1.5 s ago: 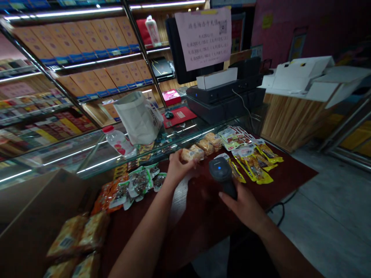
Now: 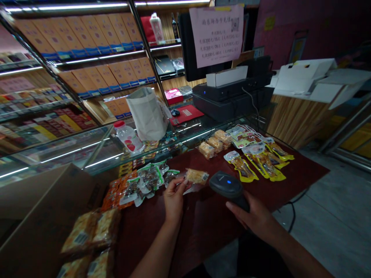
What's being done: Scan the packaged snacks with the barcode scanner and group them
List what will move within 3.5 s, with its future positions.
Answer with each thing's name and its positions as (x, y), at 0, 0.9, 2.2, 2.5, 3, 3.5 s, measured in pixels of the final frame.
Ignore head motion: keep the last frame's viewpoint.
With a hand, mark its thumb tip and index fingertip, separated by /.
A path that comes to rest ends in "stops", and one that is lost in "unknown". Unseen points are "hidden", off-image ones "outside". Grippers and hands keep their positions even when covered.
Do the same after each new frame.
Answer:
dark gray barcode scanner: hidden hidden hidden (249, 195) (249, 192) (250, 182)
clear-wrapped golden pastry: (197, 177) (196, 180) outside (104, 273) (96, 275) (96, 275)
clear-wrapped golden pastry: (206, 149) (206, 149) (206, 149) (206, 149) (206, 149) (211, 163)
left hand: (188, 181)/(184, 181) (185, 184)/(182, 185) (93, 272)/(101, 254) (107, 276)/(111, 263) (206, 160)/(199, 148) (218, 168)/(202, 146)

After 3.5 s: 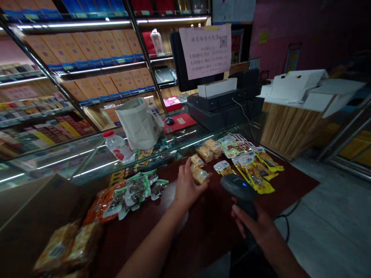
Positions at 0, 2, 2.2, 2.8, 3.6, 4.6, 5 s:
dark gray barcode scanner: (242, 195) (198, 198) (199, 200) (205, 207) (214, 211) (226, 197) (229, 194)
clear-wrapped golden pastry: (199, 175) (167, 187) (168, 188) (169, 196) (119, 252) (103, 243) (103, 243)
left hand: (206, 180)/(190, 157) (157, 193)/(155, 192) (158, 194)/(156, 194) (157, 201)/(156, 200) (121, 258)/(133, 239) (189, 181)/(191, 172) (199, 172)/(192, 161)
right hand: (232, 205)/(233, 206) (194, 210)/(195, 206) (196, 213)/(196, 206) (201, 224)/(208, 225) (211, 224)/(220, 236) (221, 203)/(219, 204) (225, 198)/(222, 202)

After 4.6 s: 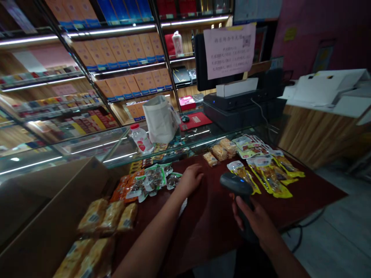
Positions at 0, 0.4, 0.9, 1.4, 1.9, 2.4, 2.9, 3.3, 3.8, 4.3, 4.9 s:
dark gray barcode scanner: (239, 192) (243, 189) (227, 183) (214, 176) (204, 180) (205, 182) (209, 180) (208, 182) (210, 179) (209, 178) (210, 173)
clear-wrapped golden pastry: (210, 159) (209, 161) (204, 193) (183, 182) (172, 176) (176, 176) (149, 189) (104, 224) (126, 212) hidden hidden
left hand: (202, 174)/(204, 167) (211, 168)/(205, 157) (216, 210)/(198, 185) (174, 184)/(170, 184) (165, 181)/(162, 181) (168, 181)/(164, 180) (139, 191)/(137, 191) (126, 205)/(124, 203) (123, 202)/(130, 195) (137, 214)/(140, 202) (229, 152)/(224, 136)
right hand: (235, 196)/(231, 198) (238, 192)/(234, 197) (215, 195)/(220, 191) (209, 186)/(211, 187) (205, 191)/(207, 192) (207, 192)/(209, 196) (210, 187)/(212, 194) (209, 188)/(212, 196) (211, 186)/(212, 192) (211, 184)/(212, 190) (208, 172)/(210, 183)

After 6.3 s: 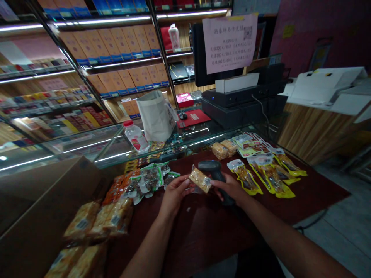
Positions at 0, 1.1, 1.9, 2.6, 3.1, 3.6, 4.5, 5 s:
clear-wrapped golden pastry: (200, 180) (178, 169) (155, 181) (98, 223) (100, 220) stops
clear-wrapped golden pastry: (219, 151) (219, 151) (219, 151) (219, 151) (219, 151) (221, 149) (210, 166) (201, 181)
left hand: (192, 181)/(191, 177) (167, 175)/(166, 174) (142, 179)/(142, 178) (104, 209)/(103, 209) (164, 162)/(166, 163) (224, 155)/(217, 144) unknown
right hand: (209, 181)/(210, 179) (213, 180)/(212, 190) (217, 181)/(210, 186) (217, 181)/(210, 185) (215, 171)/(210, 179) (211, 168)/(209, 179) (210, 179)/(210, 176) (211, 180)/(211, 175)

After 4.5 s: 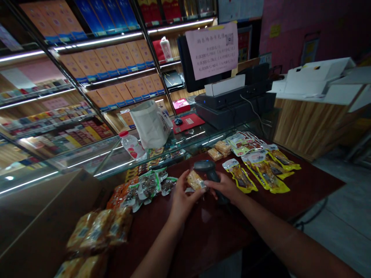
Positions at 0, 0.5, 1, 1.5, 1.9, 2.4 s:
dark gray barcode scanner: (209, 172) (208, 171) (203, 176) (202, 178) (205, 178) (206, 177)
clear-wrapped golden pastry: (204, 169) (195, 184) (174, 175) (173, 176) (154, 200) (141, 233)
right hand: (204, 181)/(205, 178) (204, 182)/(206, 177) (208, 179)/(208, 188) (207, 181)/(206, 189) (208, 179)/(205, 186) (209, 179)/(204, 184)

